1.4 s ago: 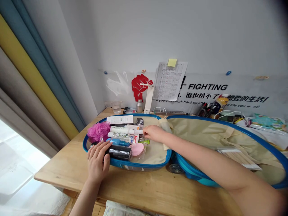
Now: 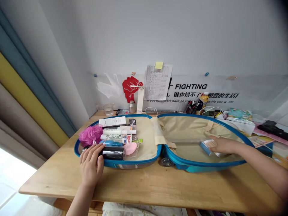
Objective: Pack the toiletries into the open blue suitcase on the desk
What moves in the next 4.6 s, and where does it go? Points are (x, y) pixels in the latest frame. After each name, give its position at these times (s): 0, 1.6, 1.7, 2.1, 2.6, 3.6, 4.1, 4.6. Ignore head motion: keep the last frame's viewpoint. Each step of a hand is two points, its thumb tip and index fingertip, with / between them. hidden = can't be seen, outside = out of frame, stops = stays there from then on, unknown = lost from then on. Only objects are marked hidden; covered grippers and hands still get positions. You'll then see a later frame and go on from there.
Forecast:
pack of cotton swabs: (212, 146) (139, 140) stops
small blue and white box: (207, 148) (207, 148) (207, 148) (209, 149) (152, 133) (132, 140) stops
right hand: (209, 148)/(208, 138) (195, 128)/(195, 125) (209, 139)/(204, 134) (220, 151)/(208, 143) (167, 132)/(154, 125) (134, 151)/(131, 133) (135, 152)/(131, 133) (138, 151)/(135, 128)

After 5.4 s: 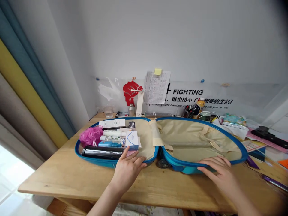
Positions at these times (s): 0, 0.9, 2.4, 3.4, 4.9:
blue suitcase: (161, 145) (136, 143) (141, 143) stops
small blue and white box: (132, 140) (132, 140) (139, 128) (181, 153) (184, 152)
long white carton: (112, 124) (112, 124) (112, 124) (112, 124) (95, 119)
left hand: (144, 160)/(146, 158) (99, 158)/(105, 153) (140, 134)/(137, 121) (178, 155)/(171, 146) (100, 121)/(98, 118)
right hand: (198, 166)/(199, 165) (155, 167)/(154, 166) (206, 159)/(193, 151) stops

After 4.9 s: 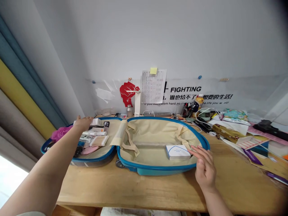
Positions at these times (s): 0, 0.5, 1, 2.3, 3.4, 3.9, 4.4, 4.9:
long white carton: (90, 122) (141, 117) (157, 147) (152, 150) stops
black cylindrical bottle: (61, 150) (61, 150) (61, 150) (74, 149) hidden (150, 139) (156, 159) (156, 160)
left hand: (95, 124)/(93, 121) (137, 120)/(139, 110) (155, 152)/(158, 140) (70, 150)/(83, 139) unknown

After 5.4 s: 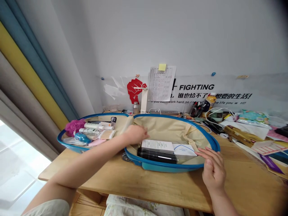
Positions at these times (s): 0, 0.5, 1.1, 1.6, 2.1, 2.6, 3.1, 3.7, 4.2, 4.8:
small white spray bottle: (92, 126) (96, 124) (101, 122) (154, 127) (153, 136) stops
slim white patterned tube: (90, 131) (90, 131) (90, 131) (90, 131) (90, 131) (90, 131) (92, 129) (99, 119) (152, 126) (153, 130)

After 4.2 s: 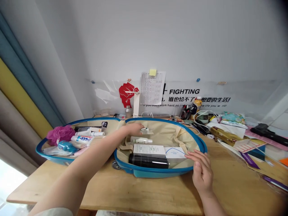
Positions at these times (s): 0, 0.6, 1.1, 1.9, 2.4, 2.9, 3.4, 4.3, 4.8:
pack of cotton swabs: (95, 141) (95, 141) (95, 141) (96, 141) (97, 141) (123, 124) (176, 149) (176, 155) (176, 155)
left hand: (141, 134)/(144, 129) (143, 137)/(143, 133) (143, 138)/(144, 134) (129, 122)/(132, 121) (100, 138)/(89, 143) (120, 120)/(117, 122) (172, 142)/(169, 140) (172, 145)/(172, 142) (94, 130)/(98, 128)

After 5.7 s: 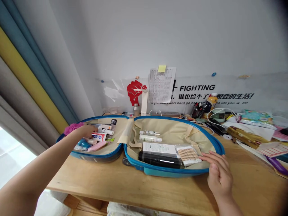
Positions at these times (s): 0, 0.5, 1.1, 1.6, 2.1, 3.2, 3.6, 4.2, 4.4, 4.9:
toothpaste tube: (97, 136) (98, 134) (171, 127) (176, 133) (176, 133) (176, 136) (174, 136) stops
small blue bottle: (84, 144) (84, 144) (84, 144) (84, 144) (84, 144) (84, 144) (84, 144) (87, 140) (89, 140) (117, 120)
left hand: (91, 138)/(96, 134) (96, 134)/(96, 132) (162, 129)/(164, 124) (172, 134)/(170, 130) (171, 134)/(170, 129) (172, 140)/(175, 132) (146, 118)/(148, 116) (88, 140)/(88, 137) (81, 145)/(88, 139) (113, 127)/(113, 119)

